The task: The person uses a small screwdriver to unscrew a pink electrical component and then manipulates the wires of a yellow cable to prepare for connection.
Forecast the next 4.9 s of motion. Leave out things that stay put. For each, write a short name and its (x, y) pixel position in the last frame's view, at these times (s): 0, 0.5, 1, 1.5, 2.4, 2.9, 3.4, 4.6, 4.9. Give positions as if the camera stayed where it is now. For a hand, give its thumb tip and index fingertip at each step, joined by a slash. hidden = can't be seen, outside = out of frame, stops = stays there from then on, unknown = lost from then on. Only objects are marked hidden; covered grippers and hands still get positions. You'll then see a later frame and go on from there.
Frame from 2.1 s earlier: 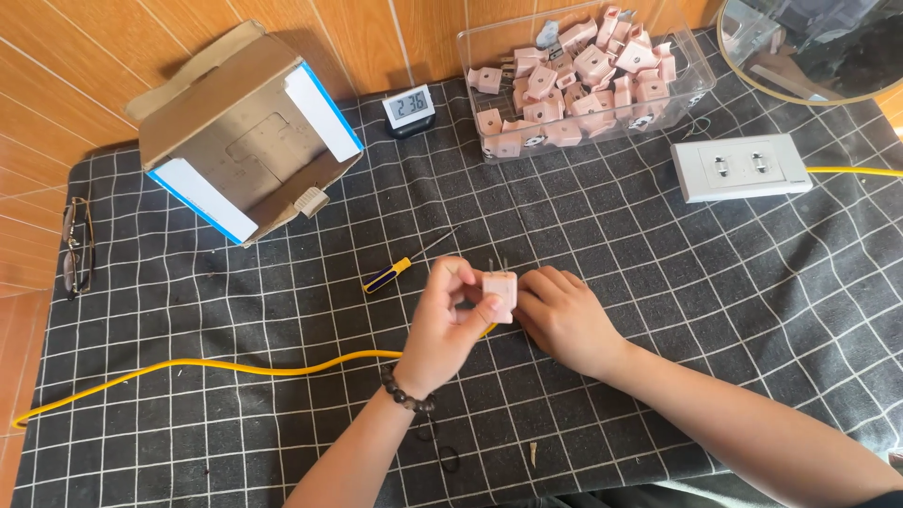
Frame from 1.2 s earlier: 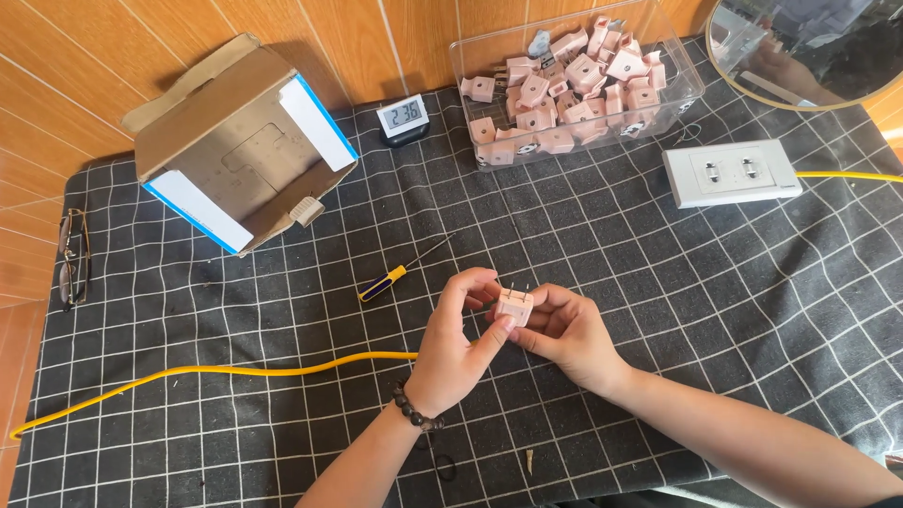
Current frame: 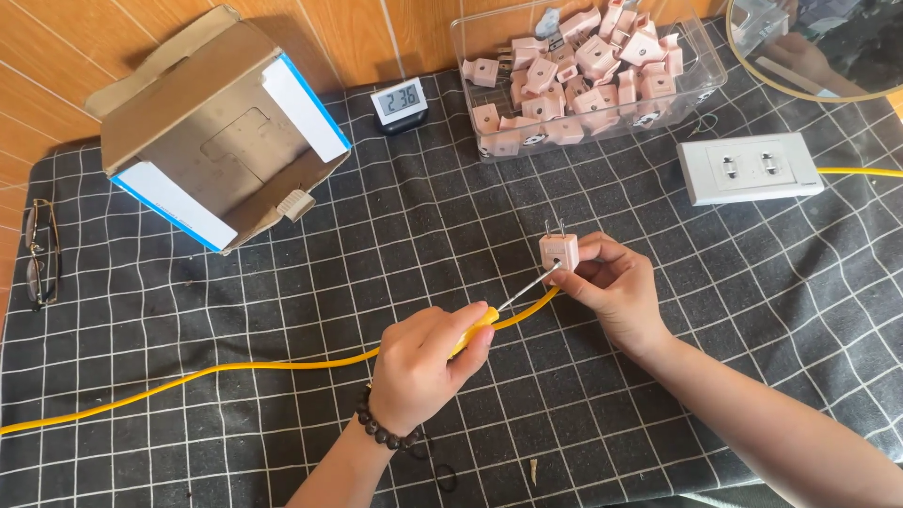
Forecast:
pink electrical plug: (559, 254) (553, 254) (550, 253) (548, 258) (543, 260) (543, 260) (541, 266) (556, 281) (565, 294)
yellow-handled screwdriver: (490, 315) (485, 304) (492, 302) (482, 305) (475, 300) (474, 301) (472, 308) (378, 267) (378, 267)
left hand: (488, 329)/(483, 311) (483, 317)/(465, 275) (495, 315)/(492, 321) (499, 324)/(485, 285) (470, 308)/(460, 286) (471, 311)/(469, 291) (461, 306)/(463, 273) (554, 398)/(555, 404) (540, 371)/(545, 337)
right hand: (555, 277)/(563, 264) (548, 273)/(561, 261) (546, 275)/(562, 262) (544, 277)/(557, 267) (538, 280)/(550, 273) (541, 280)/(556, 268) (538, 287)/(554, 272) (554, 272)/(536, 265) (571, 279)/(544, 272)

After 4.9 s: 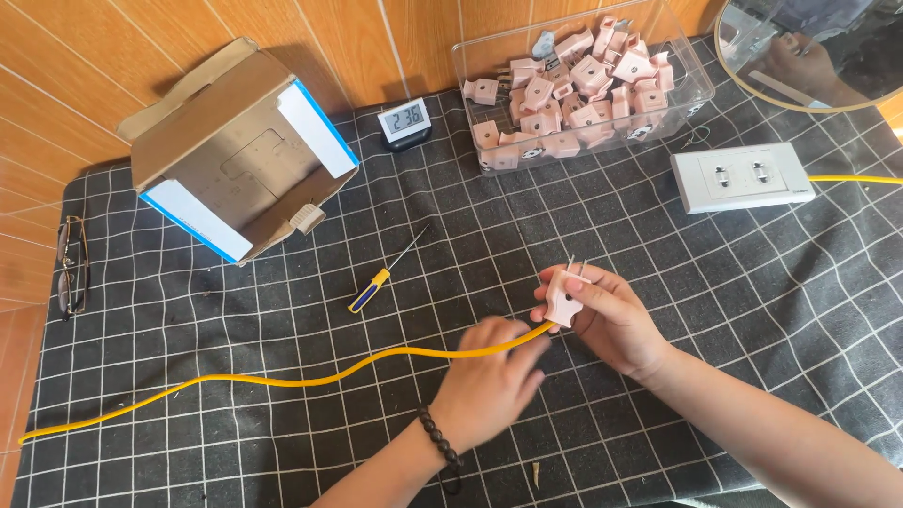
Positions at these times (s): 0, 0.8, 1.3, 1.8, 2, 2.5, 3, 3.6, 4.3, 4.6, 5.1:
pink electrical plug: (563, 298) (555, 269) (558, 259) (556, 266) (554, 267) (554, 267) (556, 276) (580, 311) (500, 330) (497, 329) (488, 320)
yellow-handled screwdriver: (385, 274) (397, 279) (490, 314) (489, 323) (499, 317) (493, 310) (391, 269) (382, 281) stops
yellow cable: (293, 382) (285, 365) (290, 369) (288, 369) (287, 368) (287, 366) (286, 366) (280, 371) (228, 393) (227, 385) (215, 378)
white power socket strip: (741, 176) (741, 176) (741, 176) (741, 176) (741, 176) (741, 176) (741, 176) (741, 176) (741, 176) (741, 186) (664, 218)
left hand: (541, 374)/(545, 341) (392, 301)/(396, 266) (482, 334)/(485, 309) (476, 333)/(479, 320) (499, 333)/(497, 315) (485, 323)/(492, 305) (382, 289)/(395, 282) (538, 367)/(550, 346) (490, 348)/(492, 325) (485, 343)/(490, 318) (477, 336)/(479, 308)
right hand: (568, 283)/(542, 277) (546, 277)/(532, 265) (551, 281)/(548, 261) (550, 290)/(566, 279) (547, 287)/(561, 277) (547, 287)/(561, 280) (540, 291)/(552, 284) (597, 304)/(566, 305) (717, 241)/(782, 133) (750, 225)/(779, 156) (677, 256)/(688, 180)

